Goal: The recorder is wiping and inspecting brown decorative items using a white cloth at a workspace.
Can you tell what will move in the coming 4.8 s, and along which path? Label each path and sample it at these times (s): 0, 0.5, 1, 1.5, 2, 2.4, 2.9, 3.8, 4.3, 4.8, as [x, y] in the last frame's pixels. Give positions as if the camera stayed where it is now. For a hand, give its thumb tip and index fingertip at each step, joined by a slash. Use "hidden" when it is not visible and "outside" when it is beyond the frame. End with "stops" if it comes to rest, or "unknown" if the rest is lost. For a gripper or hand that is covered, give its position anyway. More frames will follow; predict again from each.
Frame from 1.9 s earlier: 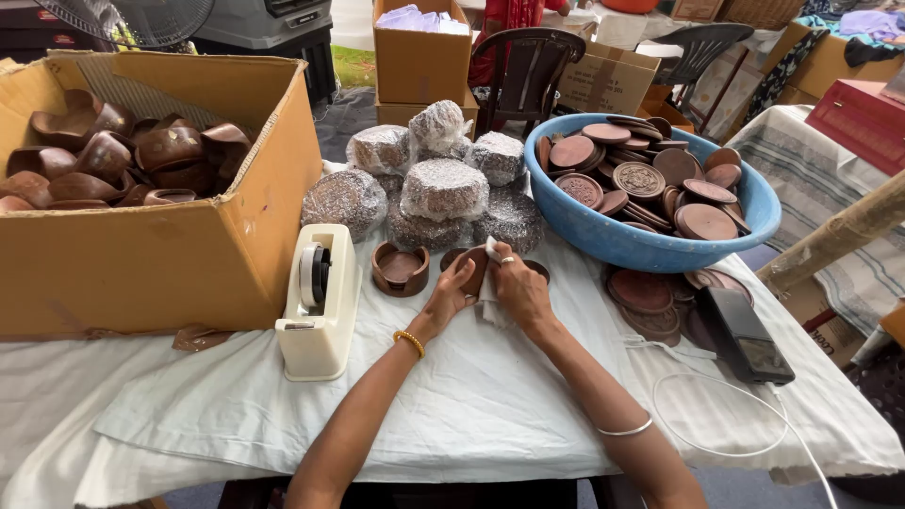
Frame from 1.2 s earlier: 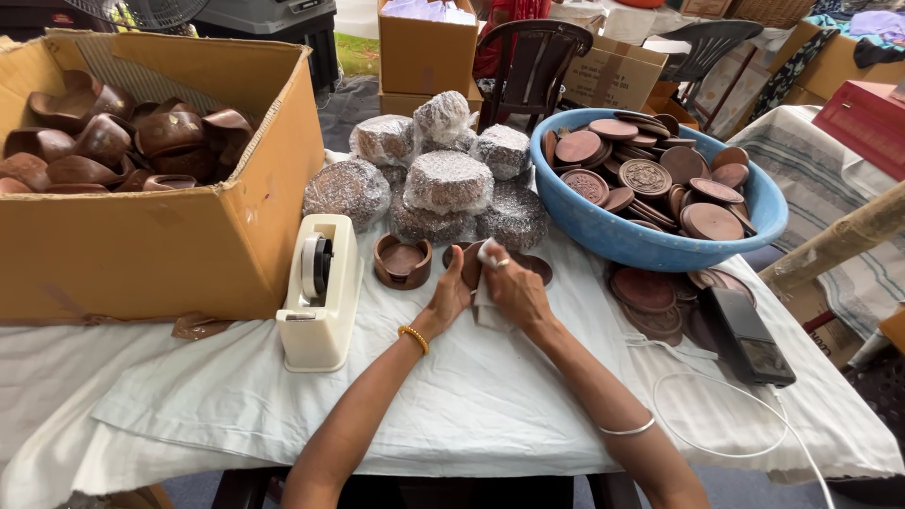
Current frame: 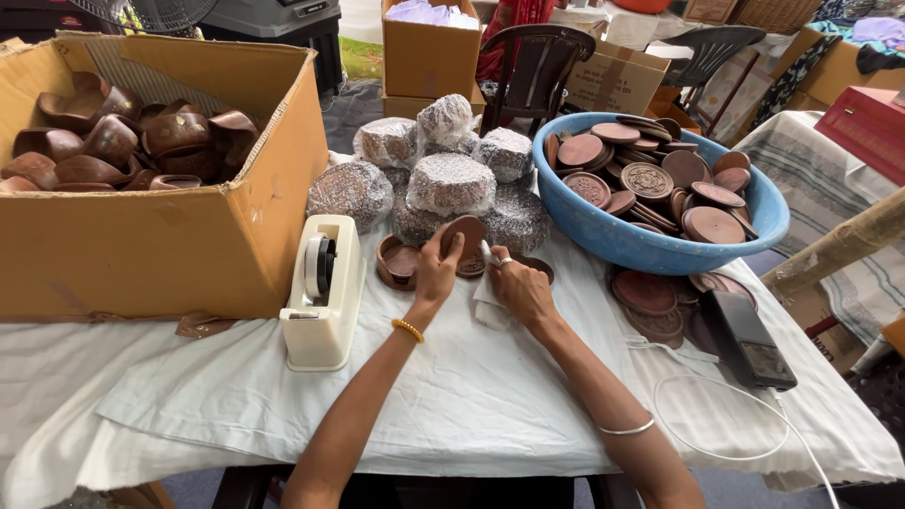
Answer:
white cloth: [489, 294] [490, 298] [491, 298] [534, 274] [524, 270] [471, 261] [469, 270] [483, 277] [488, 280] [488, 287]
round brown carved coaster: [462, 238] [404, 254] [404, 258] stops
round brown carved coaster: [470, 263] [470, 263] [470, 263] [465, 262] [479, 287] [475, 266] stops
left hand: [461, 234]/[466, 227] [427, 242]/[412, 253] [436, 247]/[418, 256] [493, 302]/[476, 279] [492, 305]/[478, 264] [452, 251]/[485, 255] [447, 257]/[477, 256] [450, 250]/[475, 237] [442, 246]/[477, 239] [442, 247]/[475, 240]
right hand: [490, 264]/[496, 250] [491, 267]/[498, 255] [491, 267]/[500, 258] [544, 241]/[553, 234] [528, 241]/[536, 231] [478, 268]/[479, 258] [478, 281]/[471, 262] [491, 274]/[490, 261] stops

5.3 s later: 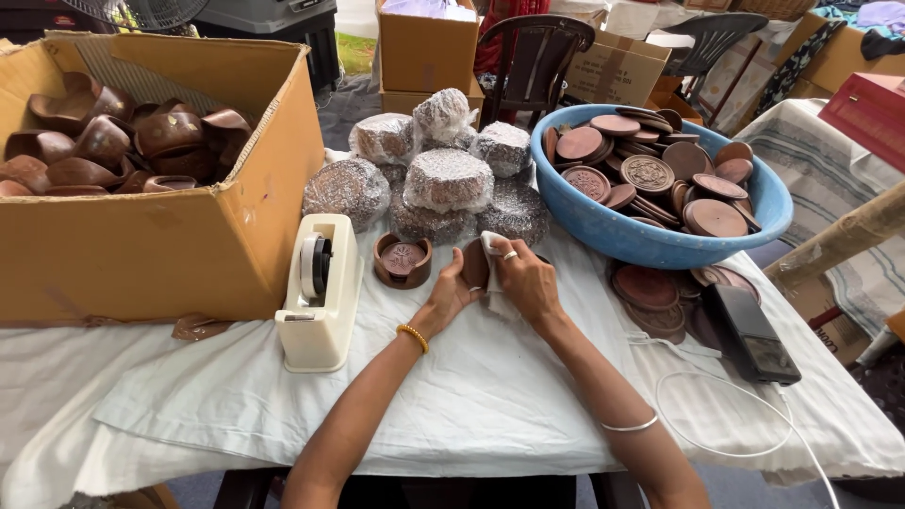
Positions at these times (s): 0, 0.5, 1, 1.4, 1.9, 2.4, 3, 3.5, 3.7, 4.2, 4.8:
white cloth: [493, 271] [498, 270] [497, 263] [481, 258] [480, 262] [487, 251] [496, 270] [475, 263] [476, 260] [475, 262] [476, 275]
round brown carved coaster: [475, 264] [476, 264] [476, 264] [477, 265] [468, 266] [470, 271] [475, 270] [467, 263] [470, 267] [474, 264] [462, 280]
left hand: [454, 247]/[484, 248] [455, 247]/[481, 247] [454, 245]/[483, 249] [459, 248]/[488, 251] [444, 246]/[478, 241] [441, 246]/[481, 250] [445, 247]/[478, 243] [436, 244]/[480, 250] [449, 246]/[485, 262] [450, 246]/[478, 265] [449, 248]/[480, 257]
right hand: [495, 256]/[494, 240] [495, 254]/[497, 244] [496, 254]/[492, 243] [480, 278]/[471, 262] [485, 269]/[484, 260] [491, 271]/[490, 249] [505, 265]/[498, 249] [483, 277]/[482, 262] [473, 283]/[464, 273] [470, 285]/[461, 273] [475, 272]/[459, 260]

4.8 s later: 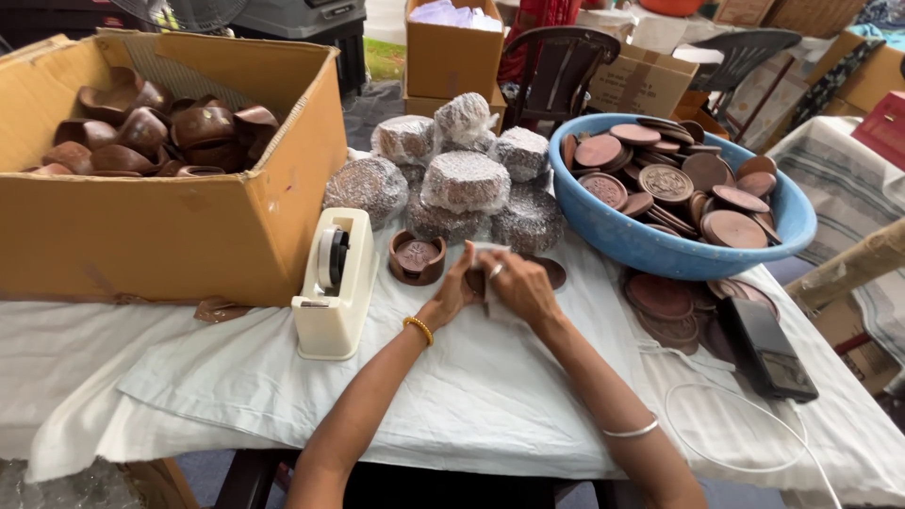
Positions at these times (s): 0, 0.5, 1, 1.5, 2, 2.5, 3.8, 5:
white cloth: [491, 271] [489, 275] [485, 267] [489, 263] [484, 268] [484, 254] [500, 281] [474, 265]
round brown carved coaster: [477, 277] [481, 272] [487, 267] [486, 266] [486, 261] [484, 275] [476, 269] [485, 283]
left hand: [466, 245]/[495, 256] [475, 248]/[491, 252] [475, 249]/[491, 255] [471, 248]/[491, 264] [467, 247]/[486, 250] [482, 277]/[484, 256] [487, 273]/[477, 261] [485, 290]/[482, 281]
right hand: [490, 268]/[475, 256] [485, 272]/[481, 262] [484, 277]/[479, 266] [485, 277]/[476, 265] [489, 283]/[487, 270] [491, 268]/[486, 252] [499, 268]/[496, 257] [487, 274]/[484, 252]

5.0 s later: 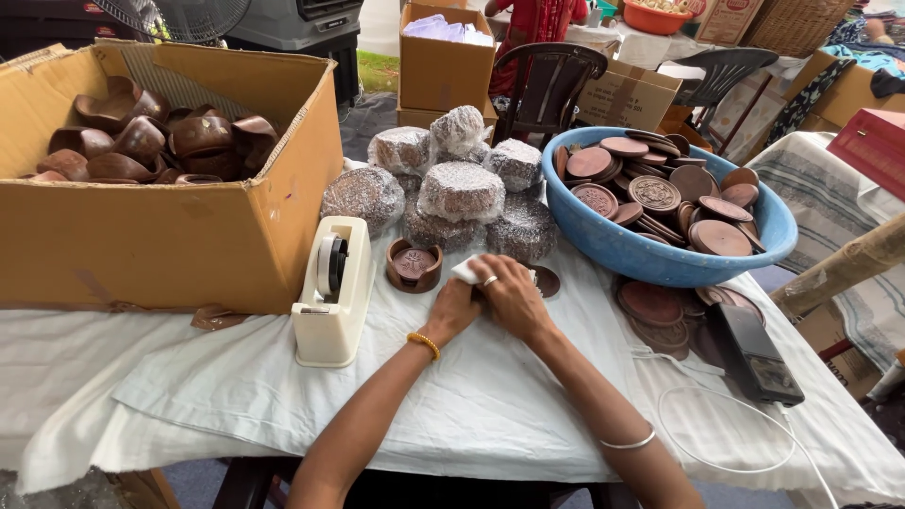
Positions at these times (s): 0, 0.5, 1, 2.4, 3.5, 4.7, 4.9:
white cloth: [468, 270] [509, 280] [485, 272] [474, 263] [490, 271] [499, 277] [504, 280]
left hand: [478, 296]/[475, 286] [496, 290]/[484, 278] [487, 291]/[480, 282] [480, 288]/[475, 286] [489, 288]/[478, 276] stops
right hand: [482, 278]/[478, 257] [509, 269]/[506, 262] [491, 273]/[480, 255] [492, 282]/[475, 251] [501, 281]/[494, 252] [503, 276]/[496, 255] [516, 284]/[508, 263]

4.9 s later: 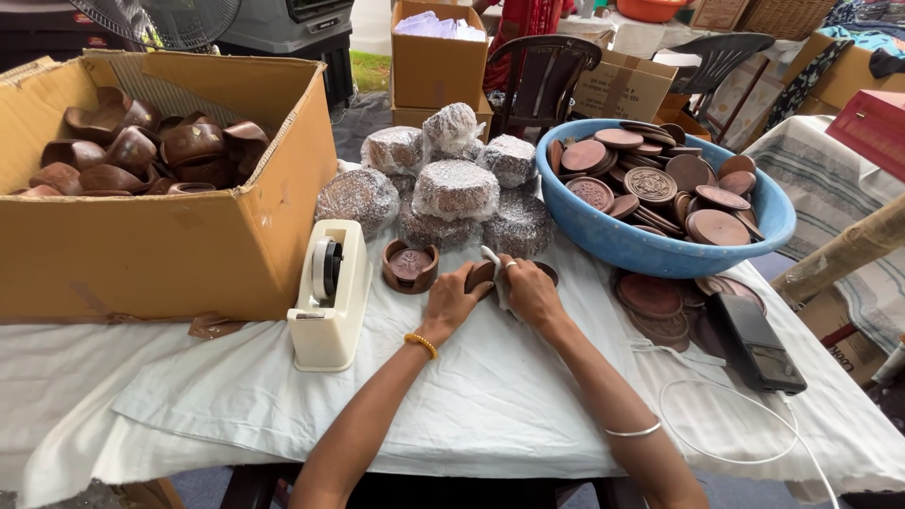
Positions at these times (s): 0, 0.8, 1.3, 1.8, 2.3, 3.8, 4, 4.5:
white cloth: [499, 276] [493, 276] [501, 288] [488, 273] [477, 255] [475, 253] [497, 282] [479, 260]
right hand: [511, 279]/[502, 258] [496, 273]/[493, 248] [502, 269]/[495, 256] [486, 267]/[481, 249] [491, 271]/[480, 253] [485, 275]/[472, 256] [498, 264]/[488, 251] [489, 273]/[476, 254]

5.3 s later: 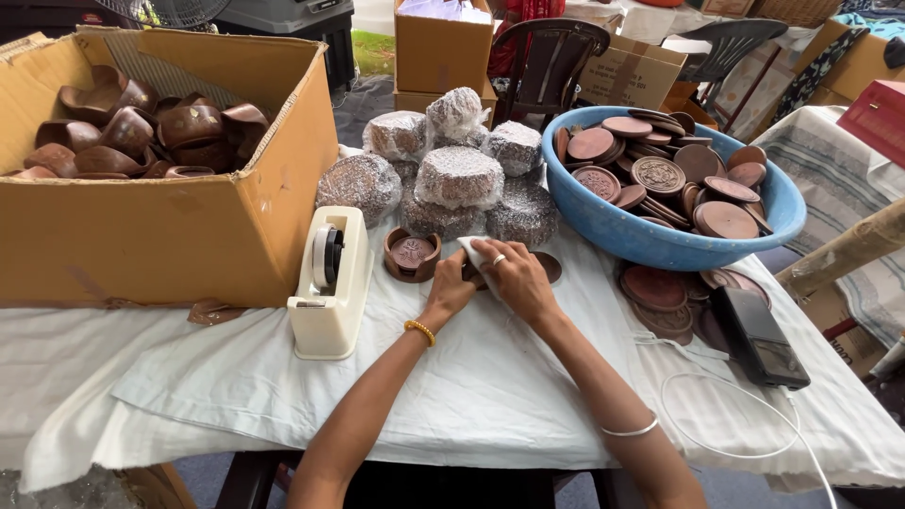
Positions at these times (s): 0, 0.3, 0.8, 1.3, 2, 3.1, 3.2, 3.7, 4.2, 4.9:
white cloth: [478, 259] [495, 267] [484, 260] [466, 258] [482, 264] [519, 269] [518, 269] [518, 268] [534, 226] [503, 237]
round brown carved coaster: [472, 271] [476, 265] [474, 267] [465, 258] [467, 275] [415, 247] stops
left hand: [483, 273]/[475, 258] [488, 274]/[474, 260] [484, 274]/[471, 257] [440, 244]/[457, 265] [453, 238]/[480, 250] [441, 231]/[440, 217] [428, 236]/[425, 232] [420, 251]/[424, 255] [472, 259]/[469, 248] [493, 253]/[491, 250]
right hand: [482, 267]/[475, 241] [496, 255]/[488, 241] [489, 259]/[481, 240] [466, 285]/[455, 268] [477, 265]/[477, 256] [515, 263]/[518, 251] [515, 262]/[517, 250] [514, 264]/[516, 250] [539, 231]/[545, 222] [512, 255]/[518, 231]

